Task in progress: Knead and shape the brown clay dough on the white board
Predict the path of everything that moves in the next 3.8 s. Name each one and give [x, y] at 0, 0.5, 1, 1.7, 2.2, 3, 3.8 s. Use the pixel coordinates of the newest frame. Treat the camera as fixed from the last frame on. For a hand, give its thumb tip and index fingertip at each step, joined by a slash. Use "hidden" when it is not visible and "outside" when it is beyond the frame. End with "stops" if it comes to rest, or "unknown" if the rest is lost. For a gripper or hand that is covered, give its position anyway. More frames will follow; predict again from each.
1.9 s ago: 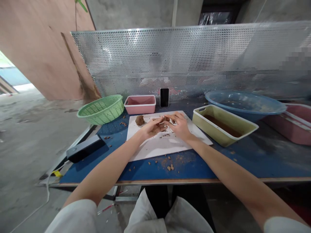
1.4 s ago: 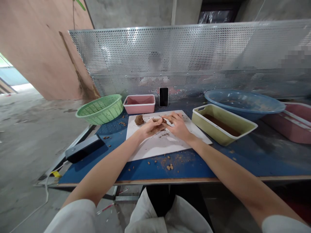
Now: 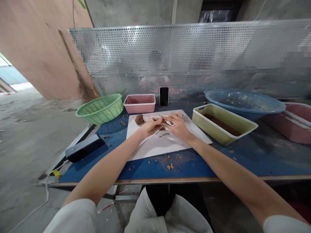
right hand: [162, 123]/[160, 120] [162, 122]/[161, 116] [162, 122]/[161, 116] [166, 119]/[166, 122] [165, 120]/[165, 119] [163, 121]/[162, 118] [163, 121]/[162, 118]

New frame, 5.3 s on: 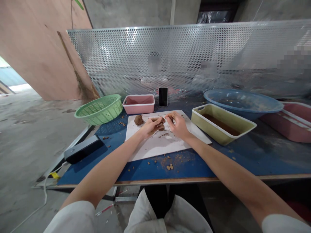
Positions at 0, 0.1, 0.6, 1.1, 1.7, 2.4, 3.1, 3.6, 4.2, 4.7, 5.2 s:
right hand: [167, 118]/[167, 120] [166, 119]/[166, 122] [167, 118]/[167, 121] [165, 120]/[166, 122] [167, 118]/[167, 120] [162, 123]/[162, 121] [162, 123]/[161, 120] [163, 123]/[161, 121] [163, 121]/[161, 117] stops

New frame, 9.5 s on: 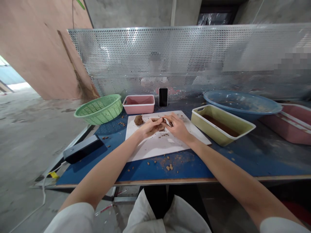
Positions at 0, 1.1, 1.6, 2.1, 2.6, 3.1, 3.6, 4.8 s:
small brown clay piece: [164, 121] [165, 124] [164, 126] [163, 126] [164, 126] [164, 128] [165, 127] hidden
left hand: [163, 120]/[163, 123] [155, 113]/[158, 116] [163, 132]/[162, 128] [164, 132]/[163, 128] [164, 132]/[163, 128] [163, 131]/[162, 127] stops
right hand: [162, 123]/[161, 118] [163, 124]/[160, 124] [164, 129]/[162, 128] [165, 129]/[162, 128] [164, 128]/[163, 127] [164, 129]/[164, 130] [164, 129]/[163, 130] [193, 112]/[202, 120]

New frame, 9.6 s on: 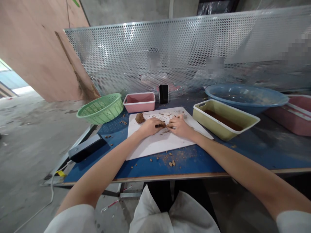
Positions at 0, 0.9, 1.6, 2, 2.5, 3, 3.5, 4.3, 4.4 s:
right hand: [167, 127]/[166, 129] [165, 127]/[165, 129] [166, 127]/[166, 129] [167, 127]/[167, 129] [168, 126]/[167, 128] [167, 124]/[165, 123] stops

